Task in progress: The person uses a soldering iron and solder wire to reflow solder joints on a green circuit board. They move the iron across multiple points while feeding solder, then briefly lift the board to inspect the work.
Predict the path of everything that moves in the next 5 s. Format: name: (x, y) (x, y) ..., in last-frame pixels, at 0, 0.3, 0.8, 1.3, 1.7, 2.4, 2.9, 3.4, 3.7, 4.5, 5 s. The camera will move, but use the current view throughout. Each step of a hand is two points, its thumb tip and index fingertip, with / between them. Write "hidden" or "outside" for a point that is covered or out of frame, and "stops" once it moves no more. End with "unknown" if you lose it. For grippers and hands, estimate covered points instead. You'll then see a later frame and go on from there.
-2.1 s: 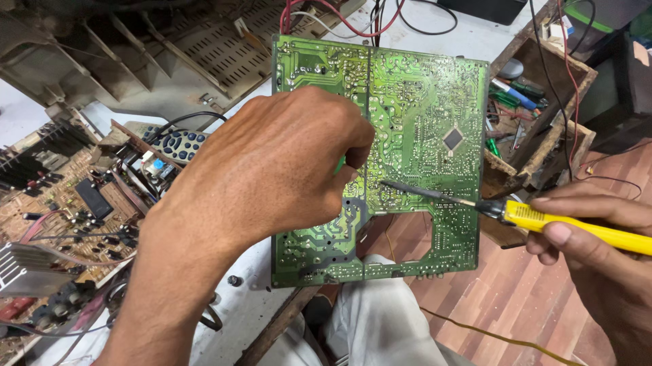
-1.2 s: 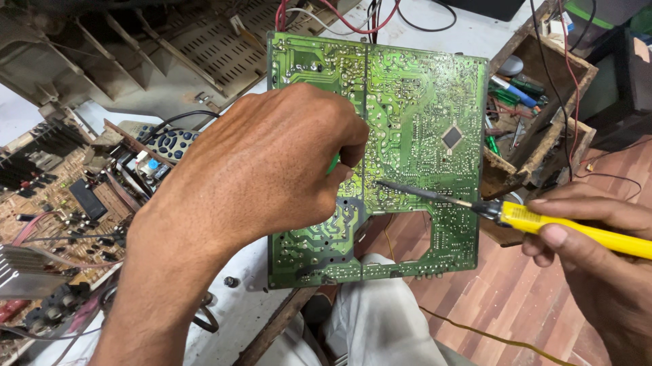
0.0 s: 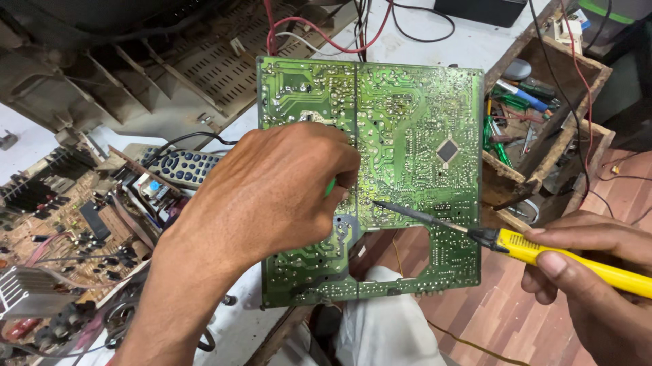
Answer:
yellow soldering iron: (534, 252) (529, 250) (531, 250) (538, 251) (548, 253) (520, 260) (513, 265) (509, 267) (507, 270) (504, 270) (500, 263)
right hand: (554, 257)/(539, 236) (552, 253)/(535, 234) (553, 251)/(537, 234) (561, 254)/(551, 234) (569, 257)/(556, 235) (536, 262)/(524, 240) (519, 273)/(515, 247) (515, 275)/(511, 249) (512, 280)/(509, 256) (512, 280)/(507, 256) (508, 270)/(501, 246)

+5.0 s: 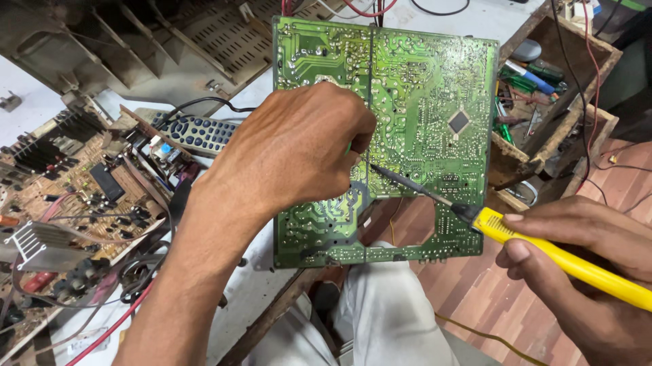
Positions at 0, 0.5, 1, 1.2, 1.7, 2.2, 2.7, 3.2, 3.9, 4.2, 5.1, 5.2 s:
yellow soldering iron: (509, 235) (511, 233) (509, 235) (524, 233) (540, 234) (541, 235) (544, 235) (562, 229) (580, 215) (584, 214) (571, 208) (565, 209)
green solder wire spool: (348, 146) (349, 145) (342, 144) (340, 144) (331, 142) (329, 141) (330, 142) (323, 122) (299, 100) (294, 96) (310, 79) (316, 77)
left hand: (328, 160)/(344, 151) (331, 158)/(341, 149) (332, 156)/(341, 151) (326, 157)/(340, 148) (321, 157)/(336, 145) (317, 158)/(332, 147) (319, 158)/(334, 147) (324, 123)/(332, 117) (308, 97)/(322, 87) (301, 103)/(316, 77) (328, 101)/(330, 63) (340, 95)/(339, 62)
right hand: (517, 242)/(512, 218) (517, 240)/(514, 217) (511, 241)/(508, 217) (533, 241)/(529, 220) (546, 237)/(542, 218) (550, 237)/(544, 218) (553, 237)/(547, 218) (570, 231)/(563, 210) (599, 217)/(588, 202) (600, 217)/(591, 200) (586, 211)/(579, 192) (579, 208)/(573, 189)

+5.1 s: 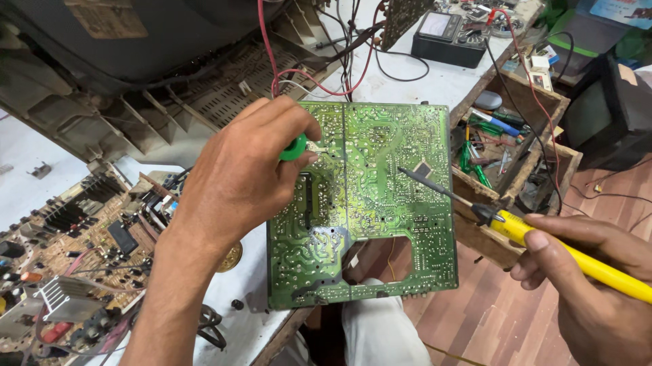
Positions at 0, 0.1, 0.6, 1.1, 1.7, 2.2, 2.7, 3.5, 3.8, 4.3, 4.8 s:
yellow soldering iron: (528, 236) (522, 237) (524, 241) (536, 245) (540, 245) (545, 242) (555, 236) (570, 233) (570, 233) (563, 239) (558, 250)
green solder wire spool: (292, 148) (297, 148) (321, 168) (338, 185) (344, 180) (352, 137) (339, 139) (360, 160) (359, 165) (363, 170) (373, 182)
left hand: (308, 163)/(306, 137) (317, 158)/(313, 136) (328, 181)/(345, 154) (338, 200)/(350, 184) (343, 190)/(358, 171) (358, 146)/(367, 130) (365, 139)/(368, 135) (370, 165)/(373, 156) (368, 168)/(373, 166) (368, 177)/(372, 171) (371, 189)/(376, 186)
right hand: (539, 237)/(533, 221) (532, 236)/(526, 219) (534, 236)/(530, 226) (545, 239)/(539, 230) (547, 240)/(543, 228) (555, 239)/(548, 226) (568, 233)/(561, 223) (581, 229)/(575, 219) (583, 227)/(576, 217) (570, 237)/(567, 225) (569, 247)/(559, 238)

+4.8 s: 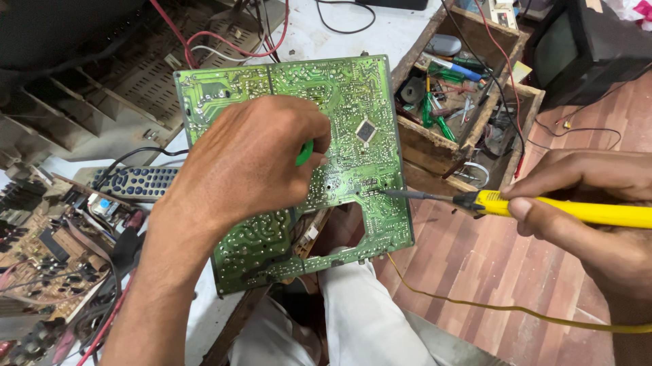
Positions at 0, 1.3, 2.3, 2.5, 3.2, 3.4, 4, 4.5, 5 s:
yellow soldering iron: (511, 205) (491, 209) (477, 207) (476, 208) (480, 203) (483, 200) (485, 200) (494, 196) (493, 198)
green solder wire spool: (304, 153) (306, 169) stops
left hand: (304, 161)/(307, 157) (289, 184)/(310, 171) stops
right hand: (523, 201)/(513, 192) (496, 203)/(489, 192) (475, 210)/(470, 197) (474, 209)/(470, 195) (480, 202)/(476, 191) (487, 200)/(482, 185) (489, 200)/(484, 185) (500, 195)/(495, 181) (497, 196)/(492, 183)

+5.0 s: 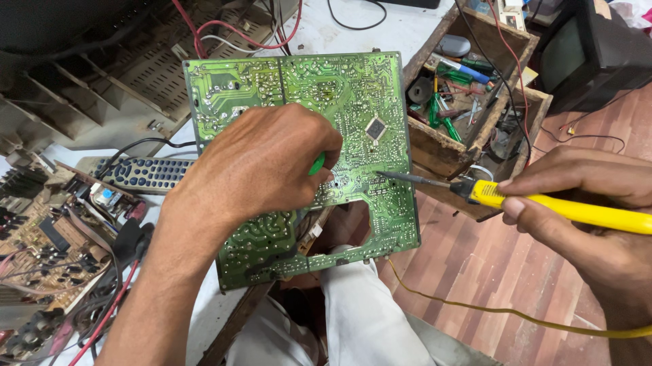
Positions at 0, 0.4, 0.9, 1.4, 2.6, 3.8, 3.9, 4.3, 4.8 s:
yellow soldering iron: (507, 199) (514, 199) (527, 196) (535, 195) (483, 215) stops
green solder wire spool: (317, 164) (318, 164) (318, 164) (317, 165) (308, 159) (310, 160) (310, 161) (311, 163) (291, 147)
left hand: (298, 176)/(319, 169) (295, 178)/(321, 169) (303, 175)/(325, 165) (305, 177)/(325, 166) (295, 163)/(307, 156) (293, 165)/(300, 159) (293, 167)/(300, 161) (292, 169)/(301, 163) (273, 161)/(295, 150)
right hand: (511, 198)/(506, 185) (519, 201)/(514, 187) (532, 195)/(526, 185) (542, 194)/(535, 182) (485, 223)/(485, 200) (484, 222)/(484, 200) (482, 219)/(486, 199) (484, 219)/(487, 197) (488, 222)/(486, 197)

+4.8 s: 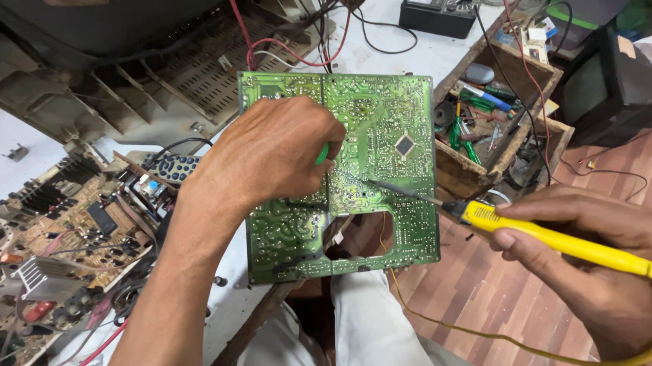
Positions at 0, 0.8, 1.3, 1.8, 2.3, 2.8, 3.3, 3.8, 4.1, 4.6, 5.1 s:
yellow soldering iron: (499, 224) (493, 221) (517, 197) (526, 197) (525, 212) (519, 212) (487, 215) (459, 212) (452, 213) (446, 214) (439, 216)
green solder wire spool: (321, 154) (291, 143) hidden hidden hidden (134, 144) (297, 114) (305, 122) hidden hidden hidden
left hand: (304, 166)/(324, 157) (268, 157)/(275, 149) (147, 188)/(155, 187) (190, 195)/(188, 178) (188, 198)/(186, 183) (119, 170)/(136, 157) (281, 126)/(303, 120) (293, 139)/(300, 124) (300, 139)/(303, 127) (301, 142)/(304, 133) (296, 140)/(295, 134)
right hand: (504, 234)/(503, 210) (501, 236)/(498, 211) (526, 212)/(527, 190) (541, 208)/(541, 188) (530, 219)/(531, 197) (528, 221)/(525, 197) (491, 222)/(490, 203) (464, 223)/(467, 194) (456, 225)/(461, 196) (444, 227)/(454, 194) (438, 230)/(447, 198)

